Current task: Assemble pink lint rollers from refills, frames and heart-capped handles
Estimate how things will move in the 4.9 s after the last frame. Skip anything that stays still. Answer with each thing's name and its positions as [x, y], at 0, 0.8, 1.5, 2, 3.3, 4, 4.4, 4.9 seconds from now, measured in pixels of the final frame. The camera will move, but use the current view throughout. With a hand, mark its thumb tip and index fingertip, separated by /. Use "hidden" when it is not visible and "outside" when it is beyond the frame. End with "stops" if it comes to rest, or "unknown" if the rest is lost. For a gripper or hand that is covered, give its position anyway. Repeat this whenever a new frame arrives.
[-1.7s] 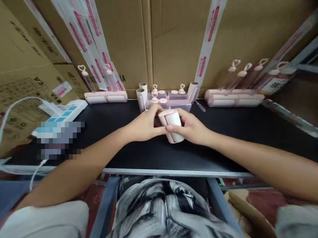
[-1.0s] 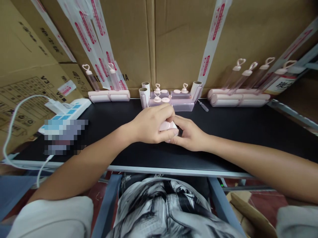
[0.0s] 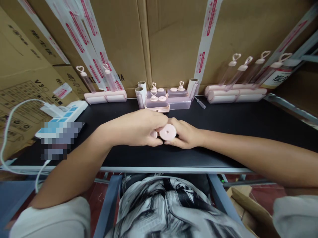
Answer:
white lint refill roll: [169, 131] [172, 116] [172, 117] [171, 120] [186, 101] stops
pink roller frame: [155, 134] [149, 135] [144, 135] stops
round pink end plug: [168, 132] [164, 114] [163, 115] [160, 119] [165, 111] stops
left hand: [160, 138]/[154, 135] [164, 135]/[154, 133] [164, 123]/[166, 114] [163, 128]/[162, 118] [170, 118]/[167, 107] [172, 118]/[166, 108] [171, 118]/[166, 109] [167, 118]/[165, 108]
right hand: [164, 146]/[160, 131] [166, 126]/[167, 113] [166, 128]/[165, 116] [166, 131]/[164, 119] [187, 100]/[181, 102] [185, 101]/[178, 104] [187, 99]/[178, 102] [182, 103]/[178, 103]

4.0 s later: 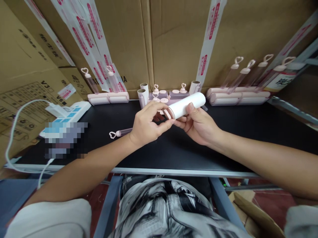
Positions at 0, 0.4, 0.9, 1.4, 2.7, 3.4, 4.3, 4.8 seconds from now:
white lint refill roll: [187, 105] [188, 104] [189, 104] [187, 107] [196, 102] [201, 94] stops
round pink end plug: [168, 114] [168, 114] [166, 114] [157, 103] [168, 118] [175, 104] [181, 101] [179, 100]
left hand: [174, 120]/[169, 110] [173, 120]/[169, 111] [170, 120]/[168, 110] [163, 110]/[154, 100] [168, 125]/[166, 114] [174, 107]/[174, 107] [180, 104]/[179, 101] [175, 90]/[171, 89]
right hand: [188, 103]/[181, 106] [190, 102]/[181, 105] [184, 106]/[181, 105] [183, 116]/[188, 102] [189, 97]/[194, 100] [194, 95]/[193, 99] [190, 100]/[187, 102] [190, 100]/[187, 101]

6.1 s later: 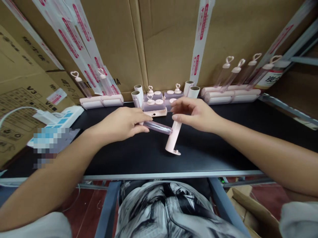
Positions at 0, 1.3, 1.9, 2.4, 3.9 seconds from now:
pink roller frame: [173, 137] [200, 149] [200, 148] [201, 148] [172, 136]
translucent purple handle: [158, 127] [180, 129] [180, 129] [180, 128] hidden
pink heart cap: [141, 123] [184, 93] [183, 94] stops
left hand: [149, 128]/[153, 122] [183, 94]/[183, 94] [181, 97]/[178, 95] [174, 101]/[174, 98] [186, 135]/[181, 135]
right hand: [171, 119]/[170, 109] [178, 135]/[180, 133] [178, 136]/[180, 134] [179, 134]/[180, 132] [182, 139]/[176, 137]

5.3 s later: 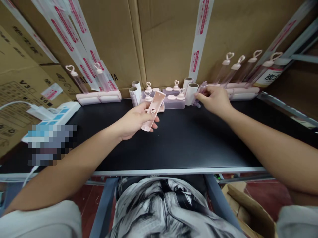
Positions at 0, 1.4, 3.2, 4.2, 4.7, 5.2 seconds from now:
pink roller frame: [153, 112] [180, 112] [174, 112] stops
translucent purple handle: [201, 93] [195, 99] stops
translucent purple handle: [135, 101] [135, 101] [135, 101] [126, 92] [166, 108] [176, 113]
left hand: [158, 117]/[155, 112] [163, 130]/[159, 131] [110, 83]/[106, 80] [129, 84]/[125, 85] [160, 111]/[153, 112] [149, 94]/[148, 91]
right hand: [195, 95]/[200, 99] [190, 110]/[190, 113] [176, 124]/[174, 124] [175, 124]/[173, 124] [174, 106]/[176, 100] [179, 107]/[182, 104]

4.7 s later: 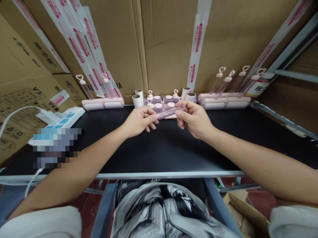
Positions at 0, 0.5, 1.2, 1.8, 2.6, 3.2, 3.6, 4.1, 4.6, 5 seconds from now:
translucent purple handle: [166, 113] [176, 118] [172, 123] [174, 128] [170, 134] [171, 135] [171, 137] [174, 136] [171, 131] [168, 134]
pink heart cap: [150, 101] [150, 101] [162, 120] [162, 125] [161, 134] [164, 134] [165, 137] [169, 136] [162, 131] [160, 135]
left hand: [161, 117]/[155, 117] [150, 100]/[150, 98] [167, 117]/[158, 120] [165, 128]/[162, 130] [164, 137]/[157, 141] [163, 137]/[159, 141] [163, 139]/[158, 141] [162, 136]/[160, 137] [162, 133]/[158, 136] [159, 138]/[153, 138]
right hand: [174, 111]/[176, 106] [179, 112]/[181, 110] [169, 128]/[166, 125] [169, 132]/[166, 129] [168, 138]/[166, 132] [169, 139]/[169, 135] [168, 141]/[168, 138] [167, 139]/[176, 143] [172, 134]/[168, 132] [170, 136]/[167, 135]

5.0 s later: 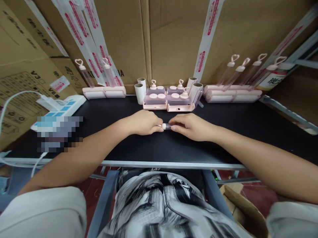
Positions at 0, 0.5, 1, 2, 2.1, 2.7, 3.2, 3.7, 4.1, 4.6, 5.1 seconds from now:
pink heart cap: [162, 126] [153, 122] [153, 120] [153, 120] [153, 120] [153, 120] [153, 120] [153, 120] [153, 120] [153, 120] hidden
white lint refill roll: [140, 94] [140, 94] [136, 94] [181, 103] [181, 102] [180, 103] [175, 108] [182, 115] [178, 130] [183, 122] [185, 127]
round pink end plug: [153, 96] [153, 96] [153, 96] [154, 96] [154, 95] [166, 99] [168, 99] [182, 115] [181, 143] [181, 144] [192, 149]
round pink end plug: [161, 96] [161, 96] [161, 96] [161, 96] [161, 96] [161, 96] [161, 96] [161, 96] [161, 96] [166, 93] [170, 105]
left hand: [160, 129]/[154, 130] [148, 111]/[144, 110] [133, 88]/[133, 89] [156, 96]/[153, 94] [155, 98]/[152, 96] [168, 107]/[161, 103] [169, 105]/[165, 99] [178, 125]/[182, 119] [158, 95]/[159, 90] [171, 91]/[167, 91] [172, 104]/[165, 110]
right hand: [172, 127]/[169, 127] [172, 126]/[168, 122] [172, 125]/[167, 120] [189, 100]/[191, 93] [190, 99]/[192, 92] [187, 100]/[190, 95] [181, 113]/[177, 101] [186, 110]/[171, 109] [176, 148]/[166, 124] [177, 152]/[170, 123] [187, 163]/[176, 122]

